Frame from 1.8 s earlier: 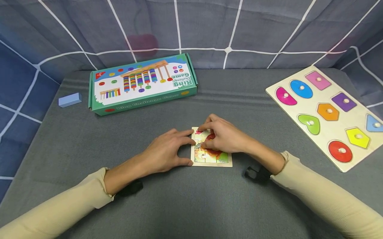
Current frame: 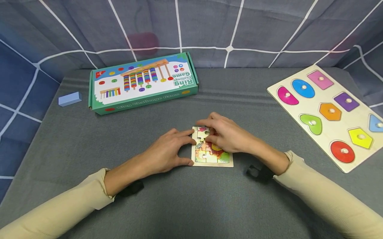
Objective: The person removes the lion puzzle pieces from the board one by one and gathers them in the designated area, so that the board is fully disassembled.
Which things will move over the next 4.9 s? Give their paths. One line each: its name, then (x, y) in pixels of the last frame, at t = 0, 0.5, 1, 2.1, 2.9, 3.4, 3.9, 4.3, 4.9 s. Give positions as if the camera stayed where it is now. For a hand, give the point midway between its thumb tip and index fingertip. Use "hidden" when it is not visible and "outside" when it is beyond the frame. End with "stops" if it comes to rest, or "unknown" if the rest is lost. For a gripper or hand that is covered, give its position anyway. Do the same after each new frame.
jigsaw corner piece with pink butterfly: (203, 133) (215, 133) (231, 136) (241, 133) (242, 133) (243, 133) (245, 132) stops
right hand: (199, 132) (211, 134) (228, 138) (239, 134) (238, 136) (240, 135) (221, 138) (204, 139) (204, 141)

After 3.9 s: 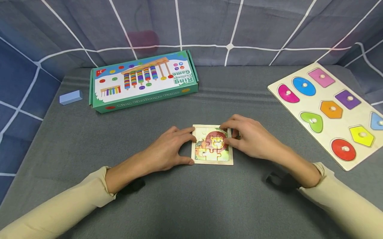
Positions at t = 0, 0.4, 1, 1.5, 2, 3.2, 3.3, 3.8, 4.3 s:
cream jigsaw edge piece with red mane: (211, 132) (211, 132) (209, 133) (209, 133) (208, 134) (214, 136) (214, 137) (221, 135) (238, 135)
right hand: (221, 136) (204, 138) (204, 139) (204, 139) (206, 139) (208, 142) (208, 142) (213, 136) (227, 135)

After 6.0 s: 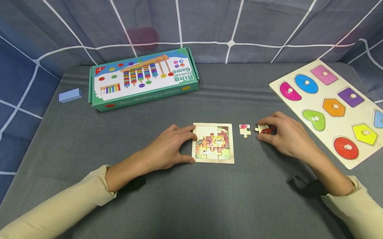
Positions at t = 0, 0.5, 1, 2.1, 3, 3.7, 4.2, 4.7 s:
right hand: (259, 131) (258, 131) (259, 130) (217, 142) (216, 135) (218, 133) stops

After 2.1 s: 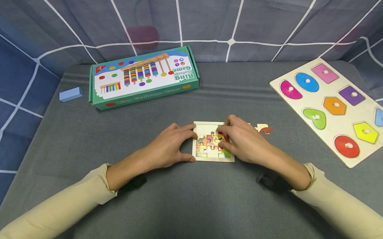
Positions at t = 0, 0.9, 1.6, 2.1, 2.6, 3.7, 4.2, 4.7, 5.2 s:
right hand: (218, 140) (216, 134) (219, 131) (219, 129) (219, 130) (218, 129) (220, 129) (219, 130) (221, 136)

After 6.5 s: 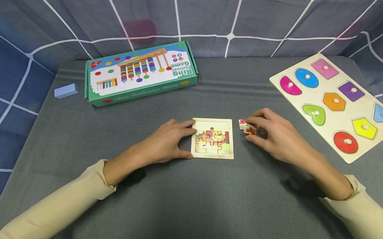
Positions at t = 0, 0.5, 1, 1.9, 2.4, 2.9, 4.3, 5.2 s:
jigsaw corner piece with mane and foliage: (251, 130) (269, 132) (281, 129) (280, 128) (280, 127) hidden (281, 126) (281, 126)
right hand: (245, 132) (265, 135) (278, 131) (278, 129) (277, 128) (254, 129) (203, 141) (203, 140)

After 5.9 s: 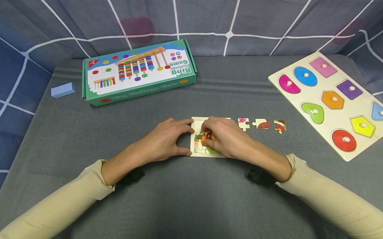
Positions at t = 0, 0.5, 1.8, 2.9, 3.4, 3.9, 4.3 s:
jigsaw edge piece with orange body and greenery: (202, 137) (202, 136) (218, 138) (247, 143) stops
right hand: (204, 139) (203, 139) (216, 140) (244, 145) (244, 143) stops

